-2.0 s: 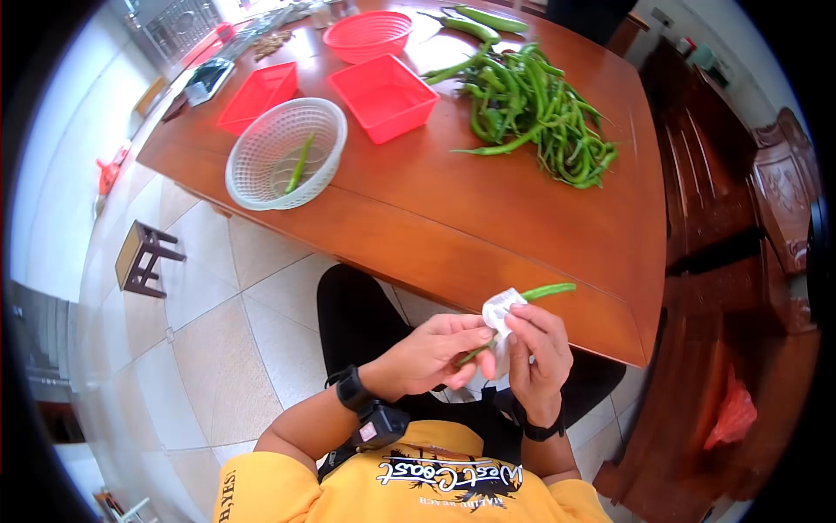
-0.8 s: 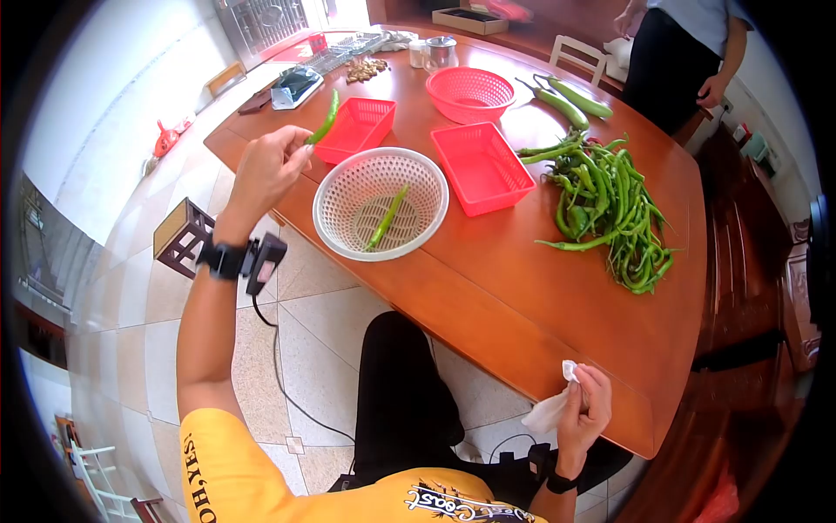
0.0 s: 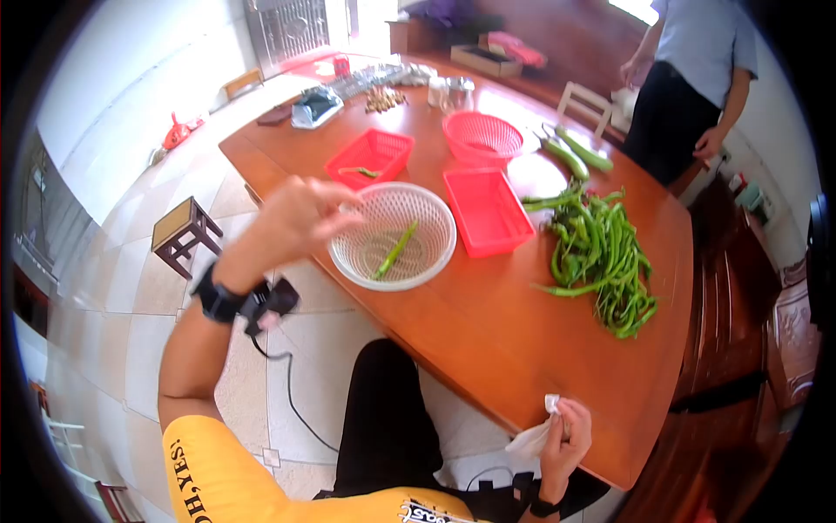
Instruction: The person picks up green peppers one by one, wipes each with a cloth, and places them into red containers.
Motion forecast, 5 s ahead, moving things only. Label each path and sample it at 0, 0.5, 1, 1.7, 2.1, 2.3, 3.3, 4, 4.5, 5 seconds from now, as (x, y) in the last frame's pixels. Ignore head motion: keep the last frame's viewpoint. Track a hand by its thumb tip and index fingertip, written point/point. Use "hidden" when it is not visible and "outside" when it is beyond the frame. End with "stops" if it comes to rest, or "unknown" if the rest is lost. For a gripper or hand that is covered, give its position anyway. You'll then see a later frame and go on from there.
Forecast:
long green chili pepper: (575, 290) (575, 290) (575, 290) (577, 301) (563, 355) (558, 392) (540, 454) (567, 420) (549, 444) (564, 436)
white wiping cloth: (537, 433) (543, 437) (561, 420) (561, 421) (573, 427) (577, 434) (578, 440) (532, 449) (589, 437) (542, 441)
left hand: (353, 218)/(359, 205) (468, 351)/(473, 331) (575, 306)/(565, 301) (548, 311)/(544, 301) (535, 376)/(532, 379) (520, 404)/(524, 414) (495, 474)/(502, 467) (512, 455)/(522, 442) (509, 462)/(513, 460) (521, 449)/(534, 447)
right hand: (558, 415)/(560, 407) (571, 417)/(567, 408) (569, 414)/(577, 402) (566, 418)/(578, 402) (581, 420)/(590, 405) (589, 426)/(595, 416) (587, 436)/(601, 424) (512, 474)/(516, 464) (589, 445)/(597, 431) (534, 460)/(541, 448)

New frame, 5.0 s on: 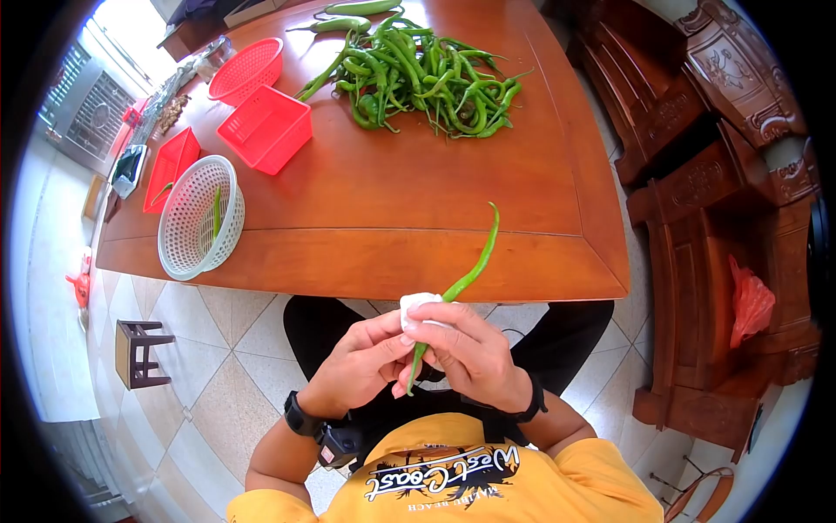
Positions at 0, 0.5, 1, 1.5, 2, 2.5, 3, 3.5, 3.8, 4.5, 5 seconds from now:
long green chili pepper: (457, 288) (446, 319) (460, 304) (478, 283) (452, 272) (404, 279) (361, 288) (357, 337) (356, 355) (373, 284) (450, 324)
white wiping cloth: (419, 311) (480, 284) (473, 295) (436, 309) (533, 270) (439, 336) (449, 332) (477, 307) (438, 369) (441, 328) (439, 352)
left hand: (407, 333)/(434, 319) (396, 347)/(425, 320) (411, 342)/(441, 310) (428, 347)/(440, 328) (421, 351)/(426, 330) (429, 338)/(426, 313) (389, 322)/(392, 301) (395, 329)/(401, 315) (405, 345)/(411, 329) (378, 324)/(382, 280) (422, 355)/(427, 327)
right hand: (433, 337)/(416, 323) (497, 284)/(485, 266) (484, 294)/(474, 279) (449, 327)/(435, 314) (545, 257)/(546, 231) (425, 356)/(423, 304) (449, 341)/(447, 314) (483, 308)/(471, 286) (433, 363)/(420, 327) (455, 323)/(449, 306) (443, 330)/(440, 302)

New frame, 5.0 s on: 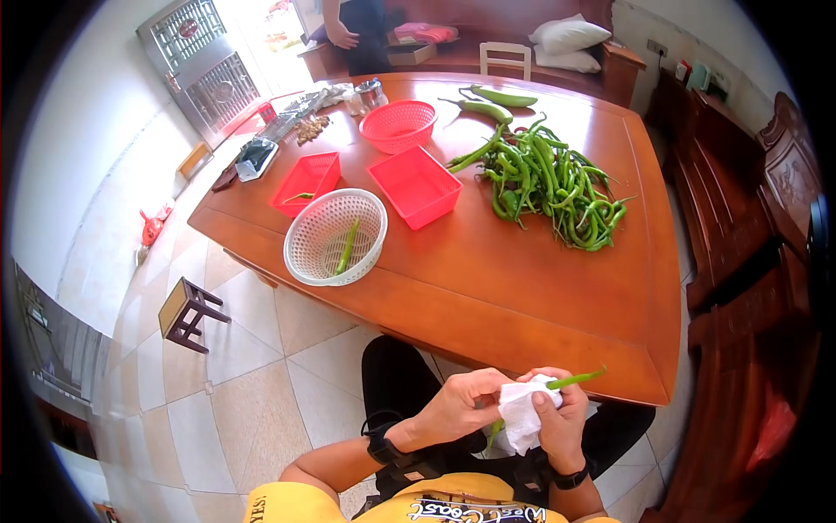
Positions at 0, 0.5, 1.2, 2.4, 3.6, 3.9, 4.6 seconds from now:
long green chili pepper: (539, 390) (541, 385) (525, 385) (516, 391) (522, 393) (523, 394) (524, 349)
white wiping cloth: (525, 409) (592, 380) (510, 407) (509, 409) (527, 393) (522, 403) (556, 374)
left hand: (509, 409)/(519, 389) (505, 418)/(506, 403) (502, 414)/(497, 403) (492, 407)/(504, 393) (500, 407)/(507, 391) (503, 410)/(511, 393) (493, 380)/(509, 359)
right hand: (535, 392)/(536, 372) (610, 367)/(609, 358) (525, 408)/(507, 387) (525, 407)/(515, 386) (534, 396)/(537, 375) (526, 395)/(531, 376) (574, 376)/(567, 360)

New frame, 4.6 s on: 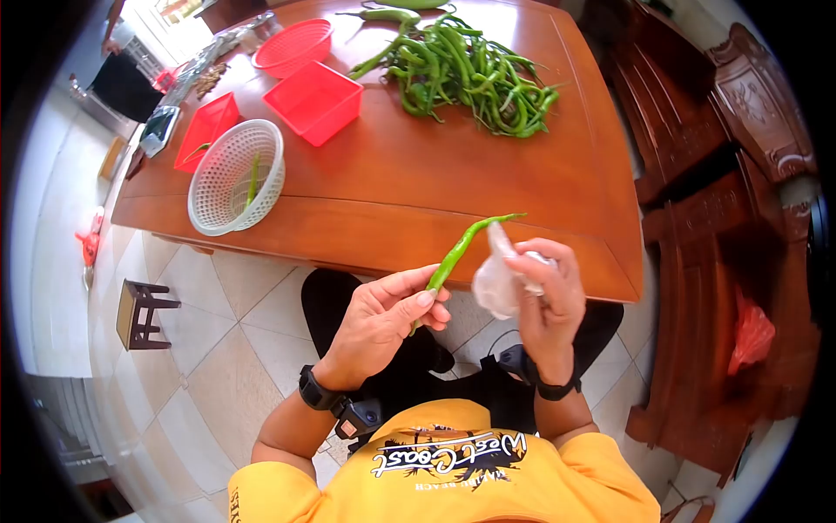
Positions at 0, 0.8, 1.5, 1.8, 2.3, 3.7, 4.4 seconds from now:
long green chili pepper: (456, 252) (494, 298) (491, 292) (487, 282) (490, 287) (152, 147) (194, 152)
white wiping cloth: (500, 277) (528, 258) (495, 289) (516, 258) (440, 285) (454, 262) (451, 252)
left hand: (425, 295)/(441, 267) (450, 347)/(466, 318) (449, 330)/(462, 309) (437, 320)/(450, 300) (433, 295)/(451, 274) (153, 168)/(148, 159) (163, 165)/(168, 154)
right hand: (524, 278)/(511, 259) (533, 243)/(535, 228) (504, 270)/(506, 260) (527, 249)/(527, 237) (440, 310)/(432, 302) (467, 243)/(461, 237) (466, 236)/(461, 226)

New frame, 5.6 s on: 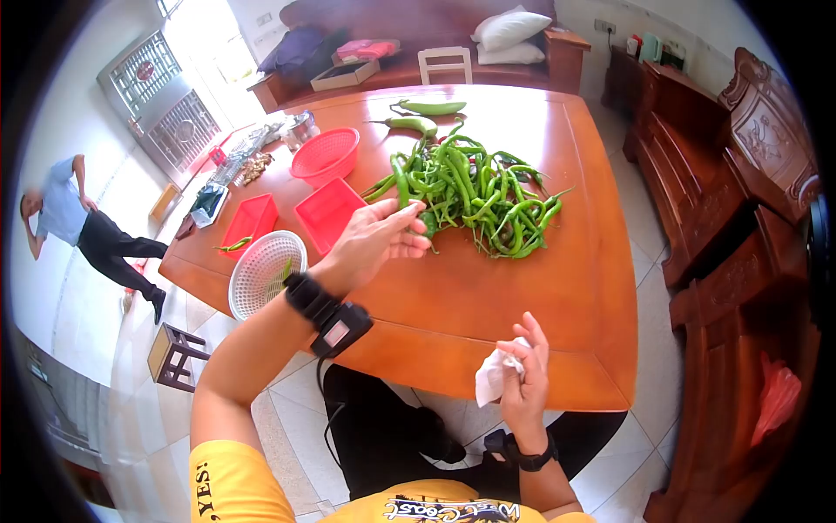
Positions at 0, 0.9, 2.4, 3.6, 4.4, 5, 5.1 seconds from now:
long green chili pepper: (401, 183) (453, 390) (466, 398) (467, 394) (457, 420) (442, 384) (451, 379)
white wiping cloth: (496, 373) (429, 423) (535, 395) (469, 413) (500, 398) (533, 398) (485, 417)
left hand: (410, 204)/(423, 211) (424, 440)/(433, 443) (423, 440)/(440, 433) (433, 437)/(436, 422) (420, 439)/(428, 428) (405, 412)/(421, 415) (415, 407)/(430, 413)
right hand: (511, 363)/(501, 346) (430, 421)/(420, 405) (533, 389)/(553, 363) (466, 411)/(500, 364) (505, 395)/(493, 353) (527, 394)/(537, 376) (469, 406)/(473, 395)

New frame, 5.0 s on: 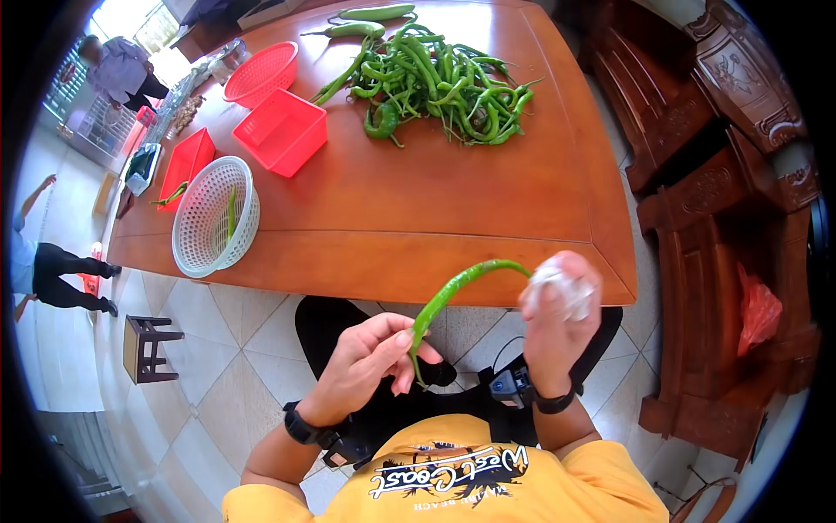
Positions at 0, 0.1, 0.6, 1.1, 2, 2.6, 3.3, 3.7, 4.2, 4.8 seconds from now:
long green chili pepper: (452, 285) (454, 281) (461, 298) (470, 289) (465, 303) (460, 300) (495, 322) (483, 319) (467, 305) (455, 304)
white wiping cloth: (560, 289) (509, 321) (484, 304) (472, 317) (522, 285) (450, 362) (538, 265) (521, 294) (460, 343) (450, 351)
left hand: (404, 334)/(422, 336) (413, 326)/(431, 330) (423, 340)/(443, 345) (432, 340)/(455, 345) (427, 356)/(446, 357) (443, 359)/(442, 334) (427, 362)/(435, 349) (429, 354)/(435, 338) (425, 351)/(427, 333) (425, 341)/(440, 313)
right hand: (552, 284)/(560, 262) (484, 311)/(491, 294) (475, 303)/(470, 279) (467, 323)/(456, 300) (513, 288)/(517, 268) (440, 366)/(433, 355) (533, 262)/(537, 243) (513, 293)/(518, 273) (448, 353)/(448, 334) (445, 352)/(443, 330)

